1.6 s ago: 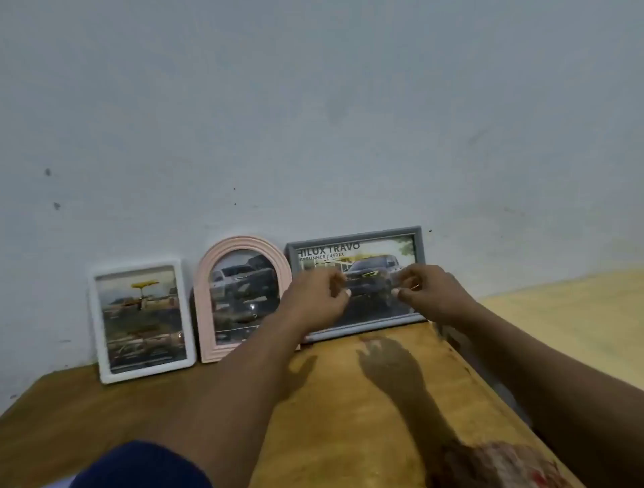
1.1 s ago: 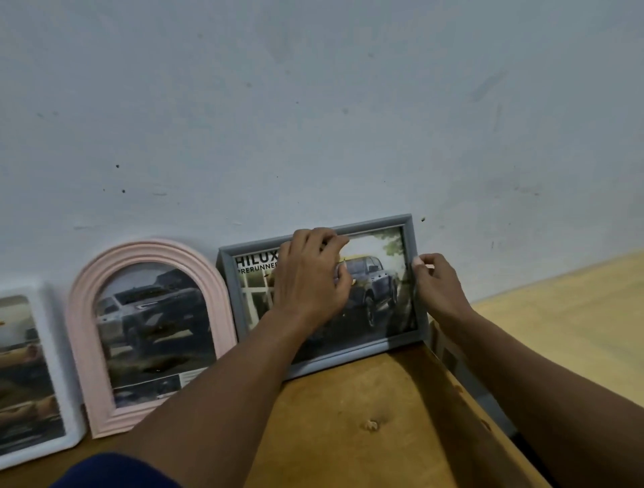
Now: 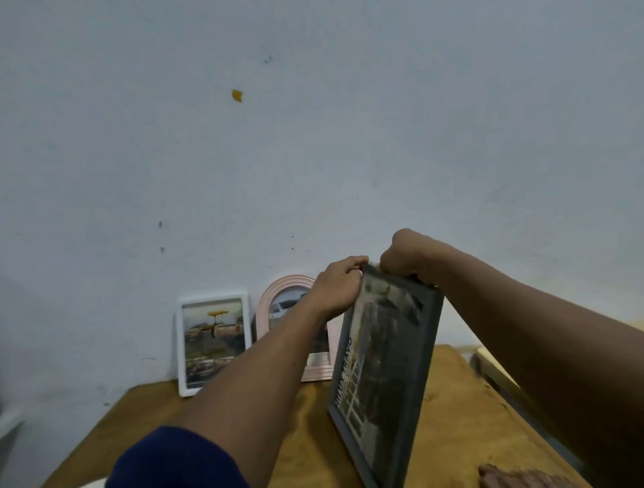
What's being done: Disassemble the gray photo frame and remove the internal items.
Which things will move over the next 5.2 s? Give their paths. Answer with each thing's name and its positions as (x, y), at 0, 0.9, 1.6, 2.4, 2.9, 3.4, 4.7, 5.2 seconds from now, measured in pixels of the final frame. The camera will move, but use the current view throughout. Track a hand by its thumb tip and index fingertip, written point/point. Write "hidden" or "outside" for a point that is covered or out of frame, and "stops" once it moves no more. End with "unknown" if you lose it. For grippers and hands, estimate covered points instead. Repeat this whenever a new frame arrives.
gray photo frame: (384, 377) (316, 434) (363, 448) (354, 448) stops
brown backing board: hidden (318, 410) (373, 433) (375, 426) (371, 422) (340, 390) outside outside
Hilux double cab picture: (380, 374) (253, 414) outside (351, 436) stops
left hand: (354, 270)/(366, 259) (241, 352)/(247, 337) (275, 413)/(275, 394) (274, 434)/(262, 397) (274, 431)/(263, 397) (276, 419)/(270, 398) outside/(279, 468) (291, 454)/(281, 423)
right hand: (386, 261)/(393, 265) (269, 375)/(281, 362) (285, 468)/(298, 445) (290, 423)/(290, 401) (292, 475)/(308, 414) (314, 401)/(319, 384) outside (382, 437)/(412, 420)

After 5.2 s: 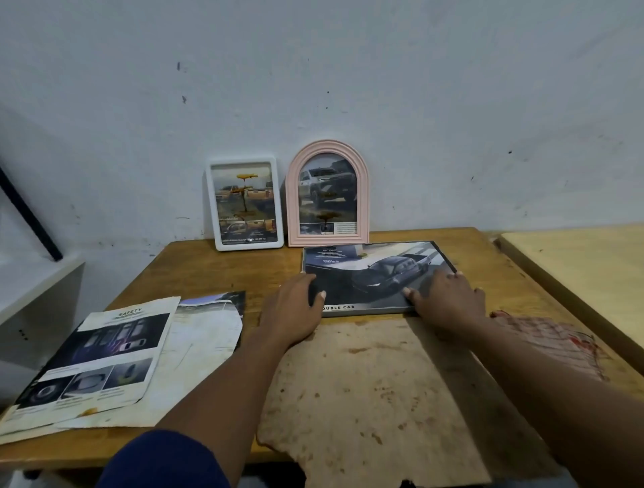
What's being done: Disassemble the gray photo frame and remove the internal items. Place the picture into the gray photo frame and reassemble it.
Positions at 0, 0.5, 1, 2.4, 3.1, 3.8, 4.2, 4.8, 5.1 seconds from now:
gray photo frame: (380, 279) (353, 282) (338, 282) stops
Hilux double cab picture: (379, 277) (353, 281) (329, 281) (479, 276) (483, 270) stops
purple car ad with car interior picture on reverse: (219, 300) (219, 300) (219, 300) (219, 300) (219, 300) (186, 306) (179, 296) (192, 302) (182, 297)
left hand: (324, 292)/(314, 271) (290, 286)/(283, 277) (275, 285)/(269, 275) (425, 267)/(424, 258) (210, 311)/(197, 291) (180, 336)/(165, 312) (183, 332)/(170, 308) stops
right hand: (406, 287)/(434, 278) (372, 292)/(407, 271) (367, 278)/(370, 249) (464, 276)/(465, 266) (239, 307)/(237, 287) (224, 309)/(220, 282) (208, 293)/(200, 267) (223, 307)/(220, 286) (216, 297)/(207, 278)

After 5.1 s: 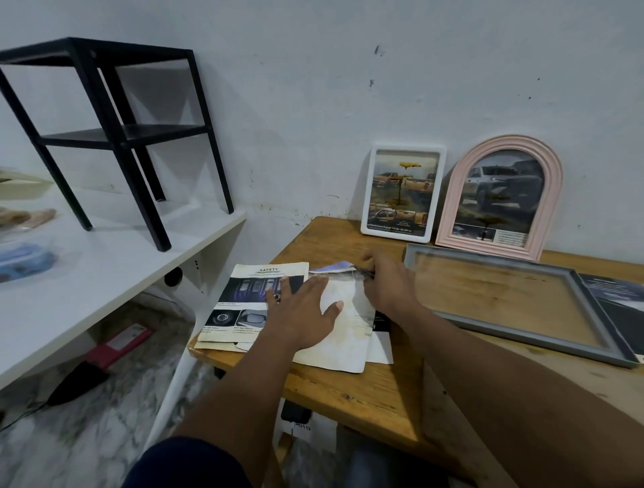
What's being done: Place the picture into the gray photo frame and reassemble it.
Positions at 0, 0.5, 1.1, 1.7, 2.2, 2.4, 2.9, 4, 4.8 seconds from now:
brown backing board: (528, 423) (528, 423) (528, 423) (528, 423) (528, 423) (540, 417) (536, 405) (479, 294) (474, 300)
purple car ad with car interior picture on reverse: (340, 269) (404, 262) (503, 285) (495, 295) (501, 294) (513, 306) (513, 306) hidden hidden
left hand: (338, 299)/(323, 275) (352, 299)/(338, 277) (408, 278)/(398, 262) (432, 284)/(425, 274) (440, 290)/(432, 268) (460, 323)/(449, 294) (483, 375)/(466, 330) (438, 272)/(432, 258) (436, 263)/(420, 248)
right hand: (369, 277)/(363, 257) (462, 221)/(453, 205) (578, 257)/(571, 240) (520, 293)/(530, 291) (576, 309)/(591, 298) (631, 363)/outside outside (540, 282)/(546, 285) (527, 279)/(542, 266)

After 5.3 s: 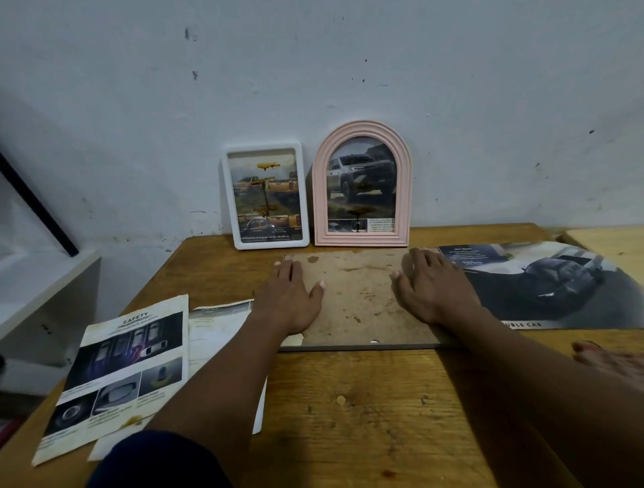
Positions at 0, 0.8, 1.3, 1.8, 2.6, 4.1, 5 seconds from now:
gray photo frame: (364, 302) (366, 301) (393, 274) (484, 223) (357, 263) (380, 300) (380, 300)
brown backing board: (362, 298) (365, 295) (390, 270) (471, 220) hidden hidden hidden
purple car ad with car interior picture on reverse: hidden hidden hidden hidden (356, 262) (377, 298) (377, 298)
reddish checked cloth: (612, 364) (612, 364) (612, 364) (612, 364) (612, 364) (557, 371) (318, 286)
left hand: (322, 280)/(296, 258) (313, 288)/(295, 266) (343, 265)/(320, 240) (438, 176)/(439, 190) (283, 239)/(280, 211) (441, 312)/(418, 273) (303, 291)/(284, 248)
right hand: (394, 272)/(408, 260) (441, 276)/(450, 263) (479, 226)/(481, 211) (555, 44)/(546, 60) (417, 289)/(432, 270) (563, 355)/(551, 344) (306, 285)/(302, 264)

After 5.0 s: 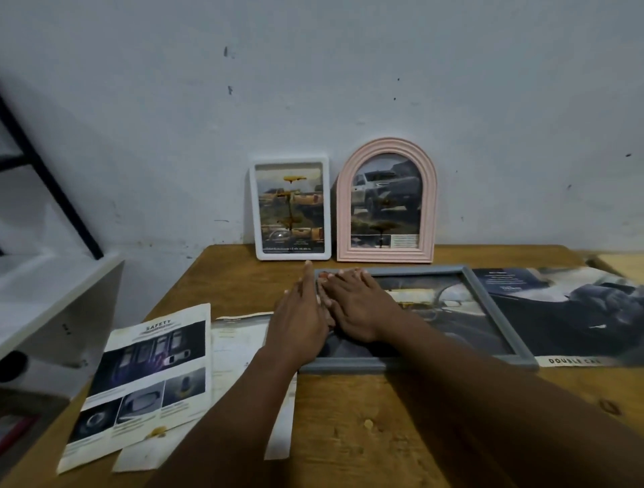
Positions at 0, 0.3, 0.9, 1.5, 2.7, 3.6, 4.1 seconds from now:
reddish checked cloth: (337, 300) (388, 299) (408, 299) (408, 307) (361, 349) (462, 358) (553, 360)
left hand: (324, 305)/(307, 260) (322, 303)/(302, 265) (330, 299)/(321, 267) (325, 296)/(314, 270) (321, 289)/(313, 269) (324, 291)/(315, 271) (325, 294)/(317, 274)
right hand: (328, 298)/(323, 276) (383, 304)/(384, 271) (393, 295)/(406, 268) (389, 308)/(409, 278) (374, 348)/(344, 333) (450, 348)/(436, 339) (520, 314)/(508, 321)

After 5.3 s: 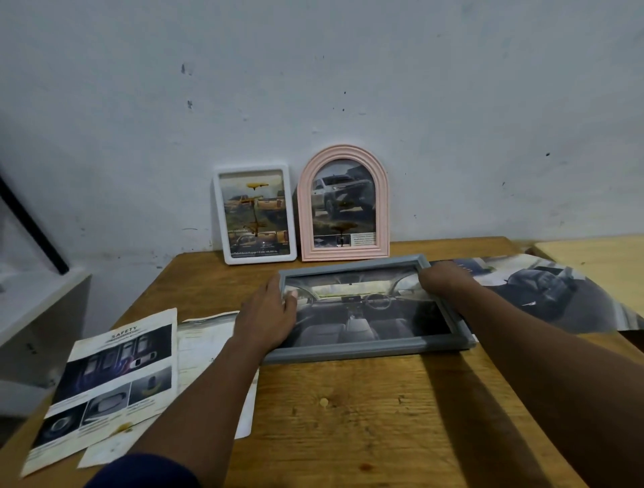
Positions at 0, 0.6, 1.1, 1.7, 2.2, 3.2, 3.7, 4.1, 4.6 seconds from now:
gray photo frame: (362, 309) (364, 305) (360, 302) (367, 304) (376, 305) (401, 258) (443, 236) (478, 206) (487, 200)
purple car ad with car interior picture on reverse: (362, 308) (363, 304) (360, 301) (367, 302) (374, 304) (400, 257) (441, 235) (474, 207) (484, 202)
left hand: (295, 289)/(281, 273) (289, 284)/(276, 264) (269, 268)/(258, 256) (272, 262)/(259, 236) (274, 261)/(264, 240) (315, 255)/(284, 224) (360, 239)/(336, 196) (404, 208)/(381, 165) (426, 207)/(405, 165)
right hand: (425, 275)/(434, 281) (435, 269)/(439, 277) (432, 226)/(426, 257) (442, 235)/(444, 236) (457, 231)/(457, 234) (507, 201)/(502, 199) (549, 189)/(548, 188) (562, 178)/(574, 173) (558, 177)/(574, 171)

